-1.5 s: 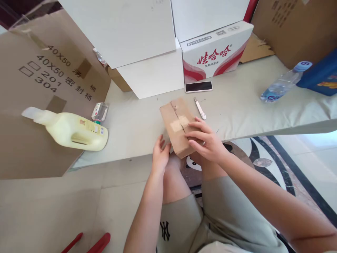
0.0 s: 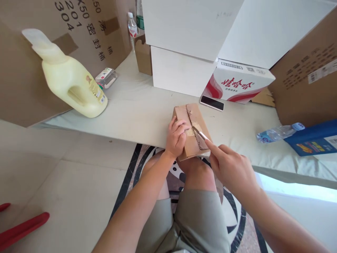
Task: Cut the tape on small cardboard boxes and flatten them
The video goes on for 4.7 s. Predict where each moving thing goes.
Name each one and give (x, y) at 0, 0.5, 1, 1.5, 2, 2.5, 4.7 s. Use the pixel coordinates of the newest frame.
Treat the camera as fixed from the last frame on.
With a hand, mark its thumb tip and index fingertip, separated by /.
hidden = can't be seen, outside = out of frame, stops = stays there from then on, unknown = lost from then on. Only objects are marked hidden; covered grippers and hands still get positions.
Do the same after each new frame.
small brown cardboard box: (192, 130) (191, 130) (180, 130) (172, 130) (164, 130) (168, 132) (176, 166)
white utility knife: (203, 136) (202, 139) (229, 144) (216, 134) stops
left hand: (184, 132)/(192, 130) (183, 132)/(191, 130) (169, 134)/(174, 129) (149, 135)/(155, 129) (156, 143)/(152, 133) (154, 144)/(151, 139) unknown
right hand: (215, 152)/(205, 140) (211, 156)/(200, 143) (233, 154)/(230, 145) (185, 154)/(183, 141) (183, 152)/(191, 132) (194, 153)/(204, 139) (241, 174)/(230, 163)

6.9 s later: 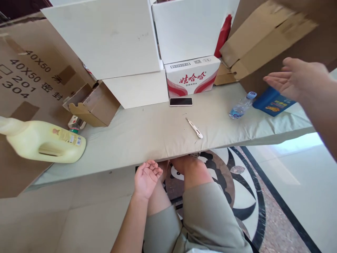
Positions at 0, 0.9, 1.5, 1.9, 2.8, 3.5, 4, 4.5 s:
small brown cardboard box: (266, 39) (225, 73) stops
small brown cardboard box: (95, 105) (99, 106) (102, 105) (103, 122) (142, 149) (136, 143) (134, 140) (127, 142)
left hand: (146, 163)/(152, 164) (91, 119)/(86, 107) (103, 119)/(96, 113) (104, 124)/(109, 120) (143, 157)/(140, 154) (140, 153)/(137, 136) (144, 149)/(145, 138) (128, 153)/(131, 155)
right hand: (226, 125)/(224, 120) (190, 141)/(189, 136) (190, 141)/(189, 136) stops

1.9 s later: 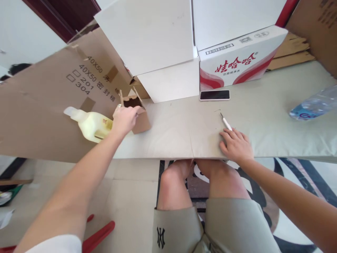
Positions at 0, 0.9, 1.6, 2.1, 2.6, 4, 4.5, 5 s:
small brown cardboard box: (135, 114) (169, 146) (163, 139) (161, 135) (155, 135) (155, 132) (162, 136) (205, 125)
left hand: (136, 116)/(140, 112) (169, 153)/(166, 149) (166, 148)/(164, 131) (170, 145)/(172, 133) (155, 146)/(158, 148) (167, 150)/(164, 132) (144, 142)/(145, 131) (178, 154)/(173, 145)

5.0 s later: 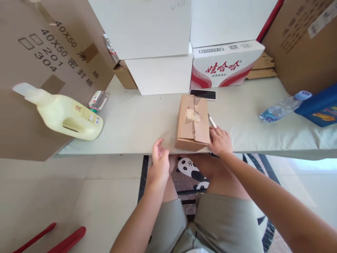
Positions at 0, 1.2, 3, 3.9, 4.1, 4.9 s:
white utility knife: (212, 122) (212, 122) hidden (214, 118) (209, 120) (205, 122)
left hand: (166, 148)/(162, 140) (189, 122)/(192, 111) (170, 120)/(180, 114) (185, 115)/(189, 115) stops

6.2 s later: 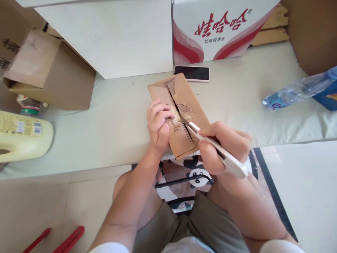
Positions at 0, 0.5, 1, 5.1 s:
small brown cardboard box: (179, 115) (177, 117) (165, 105) (163, 117)
white utility knife: (215, 148) (261, 138) (197, 107) hidden
left hand: (166, 124)/(175, 120) (158, 126)/(165, 121) (134, 116)/(143, 117) (119, 108)/(127, 111)
right hand: (203, 138)/(202, 144) (267, 128)/(253, 126) (192, 128)/(188, 121) (203, 130)/(204, 132)

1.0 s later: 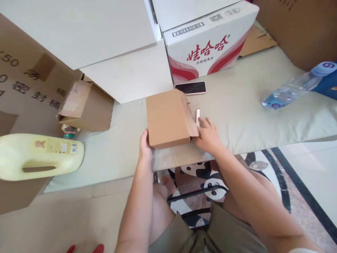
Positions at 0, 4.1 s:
small brown cardboard box: (170, 118) (167, 129)
left hand: (145, 130)/(152, 130) (133, 126)/(139, 127)
right hand: (196, 135)/(192, 129) (201, 136)/(205, 138)

